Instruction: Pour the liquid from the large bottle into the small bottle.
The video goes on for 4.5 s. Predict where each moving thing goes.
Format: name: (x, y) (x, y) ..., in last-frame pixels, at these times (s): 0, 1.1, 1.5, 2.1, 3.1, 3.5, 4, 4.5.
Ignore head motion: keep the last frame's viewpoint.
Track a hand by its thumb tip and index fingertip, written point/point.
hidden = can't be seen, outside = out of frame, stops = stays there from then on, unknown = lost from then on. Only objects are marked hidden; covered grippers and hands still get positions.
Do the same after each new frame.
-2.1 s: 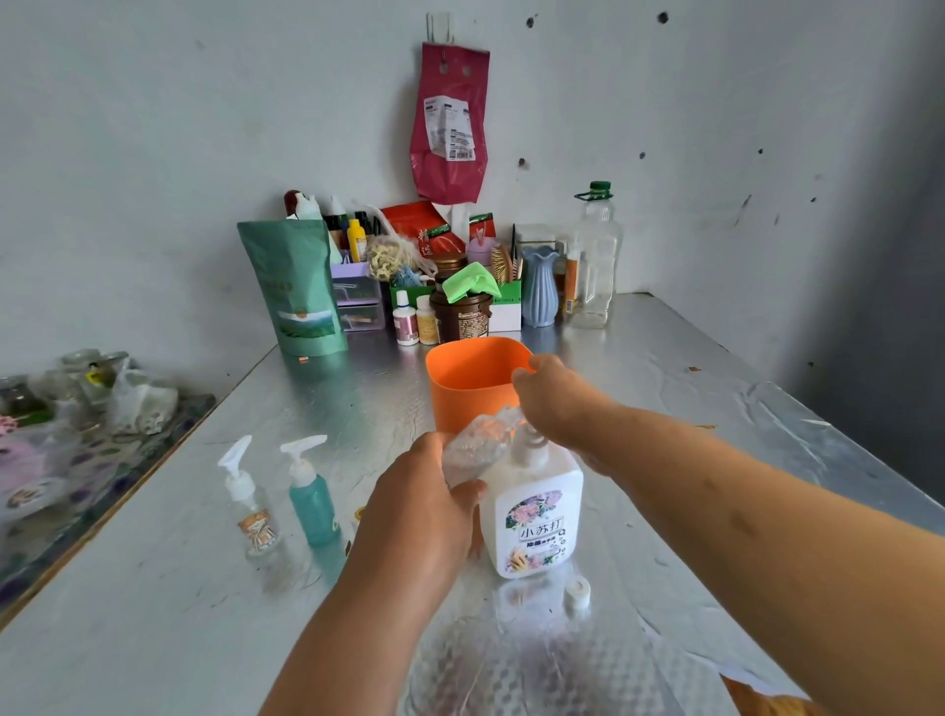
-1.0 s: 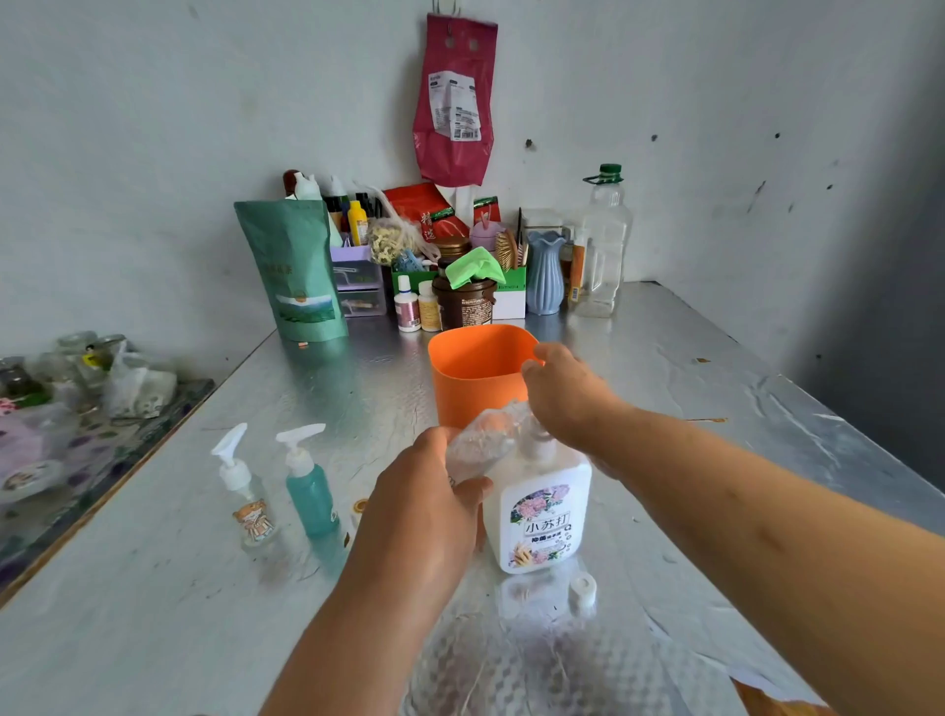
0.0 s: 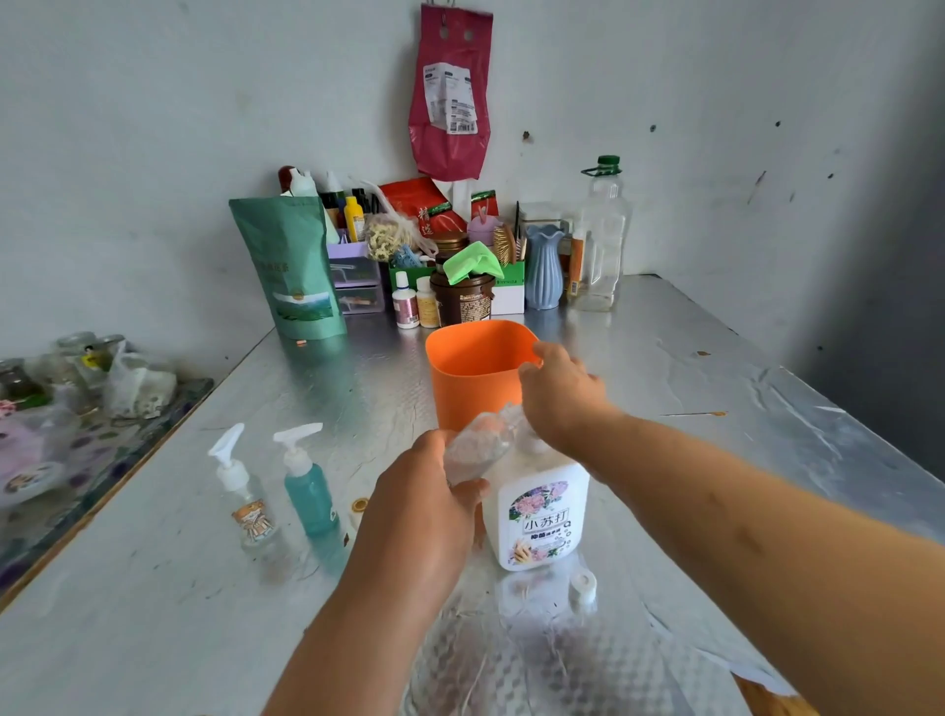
right hand: (543, 372)/(533, 349) (533, 374)/(530, 380) (536, 369)/(534, 364) (522, 355)/(533, 349) (522, 358)/(527, 367) (535, 376)/(533, 364) (530, 368)/(529, 380) (540, 371)/(543, 338)

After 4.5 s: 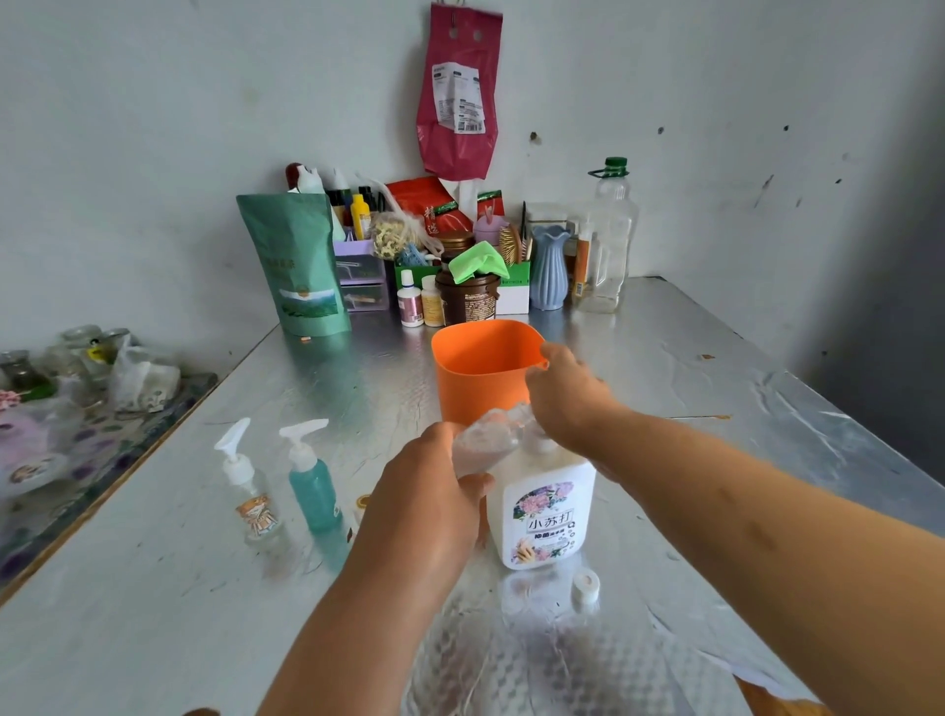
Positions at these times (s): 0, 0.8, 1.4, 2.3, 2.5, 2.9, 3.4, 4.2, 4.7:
right hand: (546, 372)/(549, 338) (537, 365)/(542, 340) (526, 354)/(540, 345) (537, 364)/(532, 382) (535, 369)/(535, 360) (526, 352)/(538, 355) (536, 372)/(535, 365) (540, 367)/(538, 366) (529, 346)/(541, 350)

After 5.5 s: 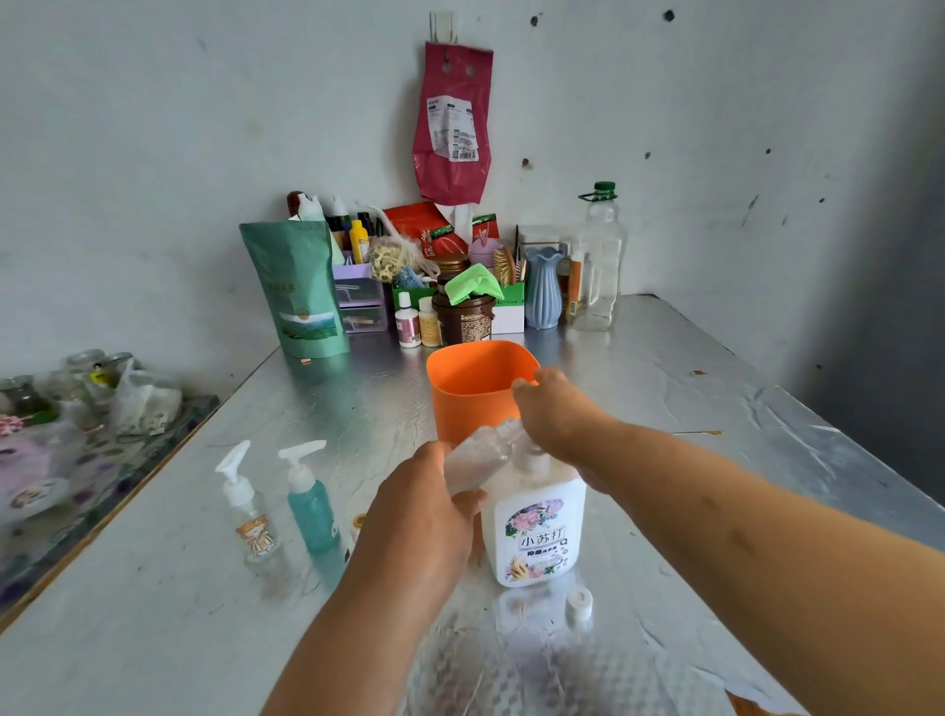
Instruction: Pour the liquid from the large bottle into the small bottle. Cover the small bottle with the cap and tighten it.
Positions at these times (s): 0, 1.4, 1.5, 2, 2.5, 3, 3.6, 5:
large white pump bottle with floral label: (533, 518) (530, 515) (528, 513) (534, 522) (526, 516) (527, 517) (522, 520) (543, 541)
small frosted plastic bottle: (477, 458) (476, 452) (476, 454) (477, 455) (477, 463) (477, 455) (477, 462) (436, 454)
left hand: (478, 477)/(467, 446) (478, 473)/(466, 443) (476, 475)/(465, 443) (478, 477)/(468, 443) (479, 481)/(465, 448) (477, 475)/(463, 442) (480, 480)/(464, 451) (461, 477)/(460, 464)
right hand: (522, 385)/(533, 377) (530, 385)/(529, 381) (527, 388)/(528, 382) (516, 371)/(531, 379) (527, 399)/(526, 389) (526, 387)/(527, 400) (540, 395)/(518, 405) (520, 473)/(542, 435)

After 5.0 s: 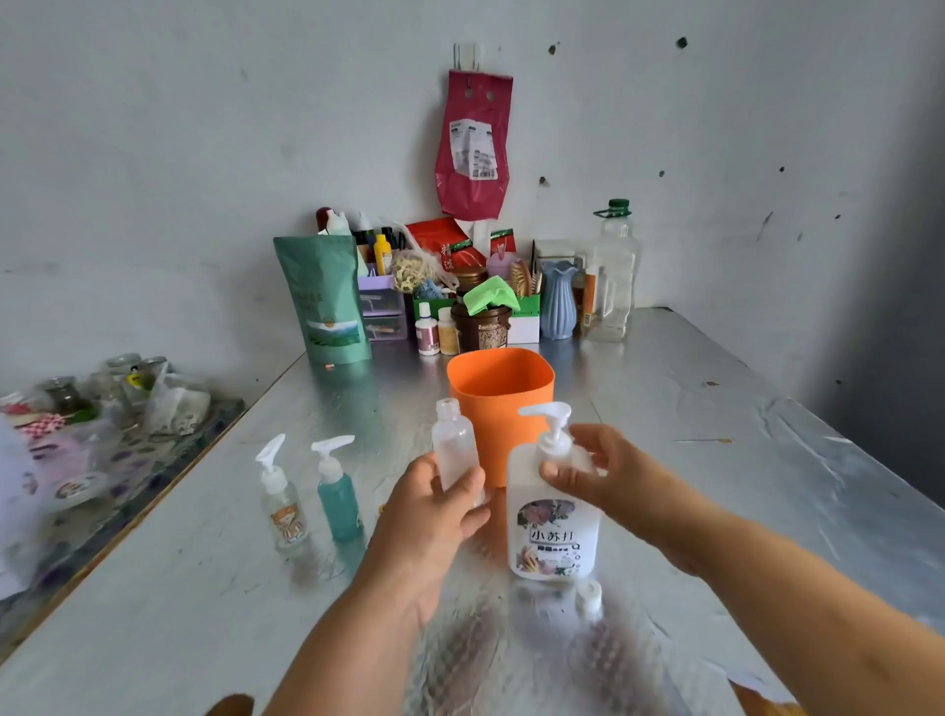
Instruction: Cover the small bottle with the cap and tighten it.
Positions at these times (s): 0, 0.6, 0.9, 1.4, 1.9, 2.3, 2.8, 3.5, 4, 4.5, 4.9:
large white pump bottle with floral label: (554, 509) (576, 486) (574, 482) (574, 482) (574, 482) (574, 482) (574, 482) (574, 482) (574, 482) (564, 487) (511, 327)
small frosted plastic bottle: (456, 450) (484, 509) (510, 546) (517, 560) (516, 562) (517, 563) (519, 566) (517, 566) (505, 554) (504, 555) (507, 568)
small white screw cap: (589, 595) (589, 595) (589, 595) (572, 520) (513, 522) (513, 523) (512, 526) (511, 527) stops
left hand: (479, 473)/(478, 461) (513, 529)/(502, 511) (538, 564)/(521, 528) (541, 577)/(518, 540) (535, 571)/(506, 537) (537, 568)/(510, 540) (535, 568)/(508, 544) (536, 572)/(515, 531) (531, 567)/(499, 532) (529, 557)/(489, 513) (497, 543)/(487, 514)
right hand: (534, 468)/(555, 436) (567, 485)/(606, 431) (590, 555)/(608, 538) (556, 524)/(549, 512) (515, 513)/(488, 512) (508, 521)/(515, 526) (501, 522)/(521, 524) (490, 530)/(504, 513) (529, 473)/(564, 456) (558, 426)/(573, 406) (535, 238)/(567, 249)

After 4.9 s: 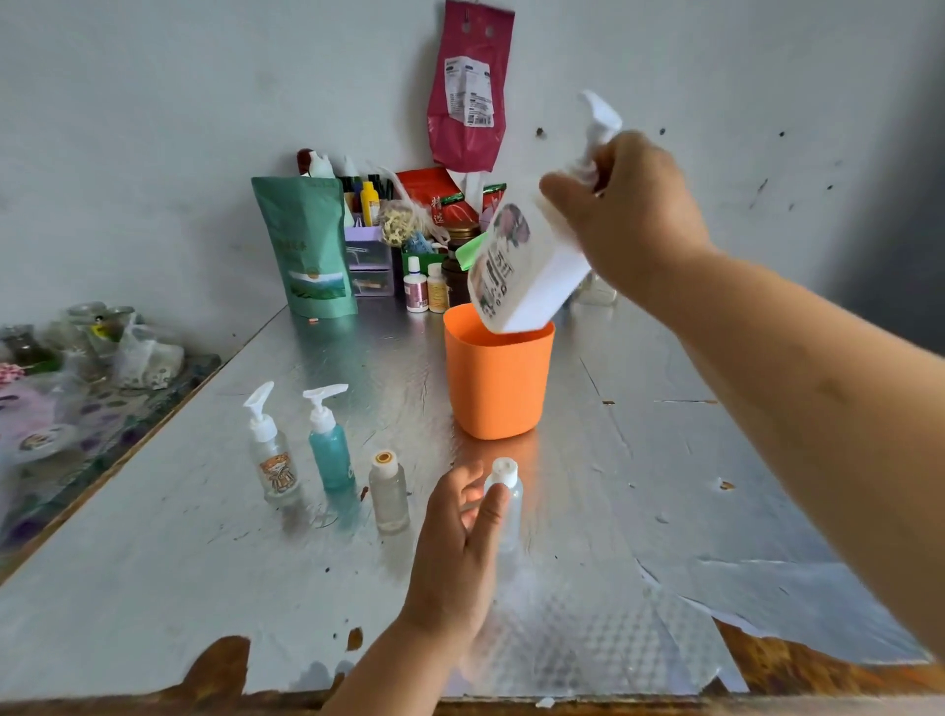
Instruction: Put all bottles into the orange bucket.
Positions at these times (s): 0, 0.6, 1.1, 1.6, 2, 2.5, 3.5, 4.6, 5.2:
large white pump bottle with floral label: (532, 258) (481, 312) (483, 334) stops
small teal pump bottle: (331, 452) (331, 452) (331, 452) (331, 452) (368, 389) (506, 259) (522, 336) hidden hidden
small clear pump bottle with orange label: (275, 462) (275, 462) (275, 462) (270, 474) (278, 467) (380, 332) (402, 352) (536, 292) (524, 339)
left hand: (498, 488)/(485, 462) (464, 398)/(456, 377) (343, 357)/(338, 341) (275, 396)/(252, 378) (279, 394)/(281, 376) (359, 245)/(361, 225) (395, 281)/(396, 267) (513, 221)/(518, 195) (513, 325)/(514, 306)
right hand: (553, 170)/(587, 183) (476, 283)/(504, 284) (477, 276)/(514, 269) (310, 396)/(311, 381) (359, 324)/(364, 320) (539, 191)/(541, 206) (524, 304)/(527, 295) (602, 276)/(574, 273) (518, 457)/(508, 425)

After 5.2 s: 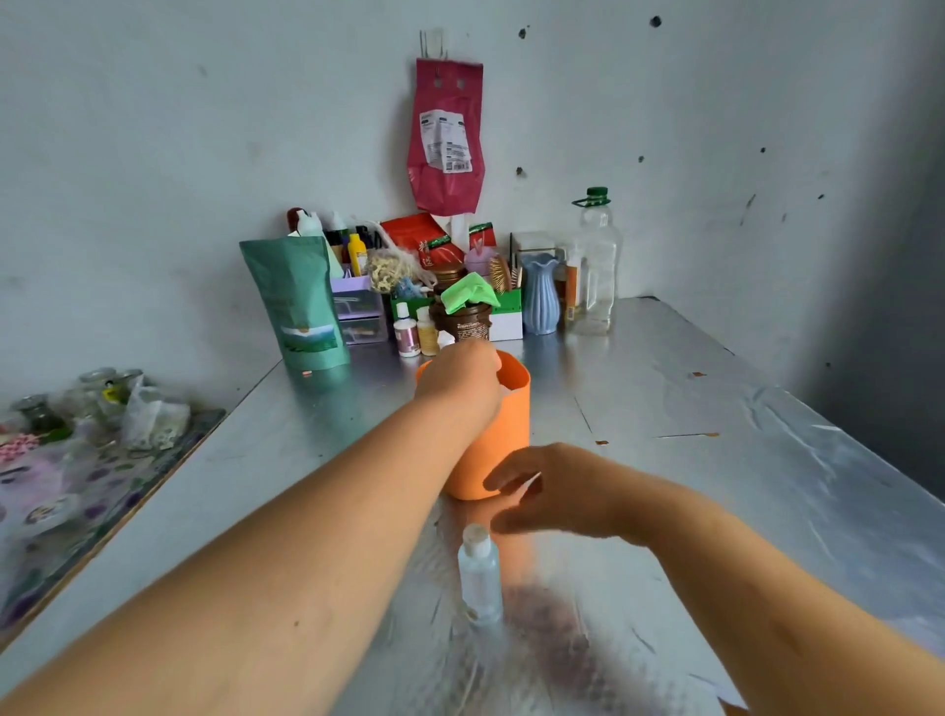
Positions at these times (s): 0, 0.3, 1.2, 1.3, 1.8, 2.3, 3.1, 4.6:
small frosted plastic bottle: (480, 579) (479, 566) (500, 389) (501, 394) (462, 408) stops
small white screw cap: (475, 539) (476, 528) (501, 369) (503, 379) (463, 387) stops
small clear pump bottle with orange label: (480, 401) (478, 422) stops
small clear bottle with gold-topped cap: (363, 572) (363, 572) (363, 572) (363, 572) (363, 572) (364, 562) (506, 381) (500, 402)
left hand: (484, 377)/(486, 356) (462, 403)/(477, 392) (428, 427)/(459, 425) (429, 424)/(461, 422) (435, 434)/(448, 409) (360, 421)/(377, 409) (426, 460)/(433, 398) (429, 469)/(434, 397)
right hand: (490, 524)/(482, 485) (467, 578)/(465, 521) (502, 367)/(513, 359) (501, 374)/(513, 373) (491, 364)/(488, 354) (330, 558)/(337, 510) (496, 347)/(510, 332) (504, 379)/(501, 368)

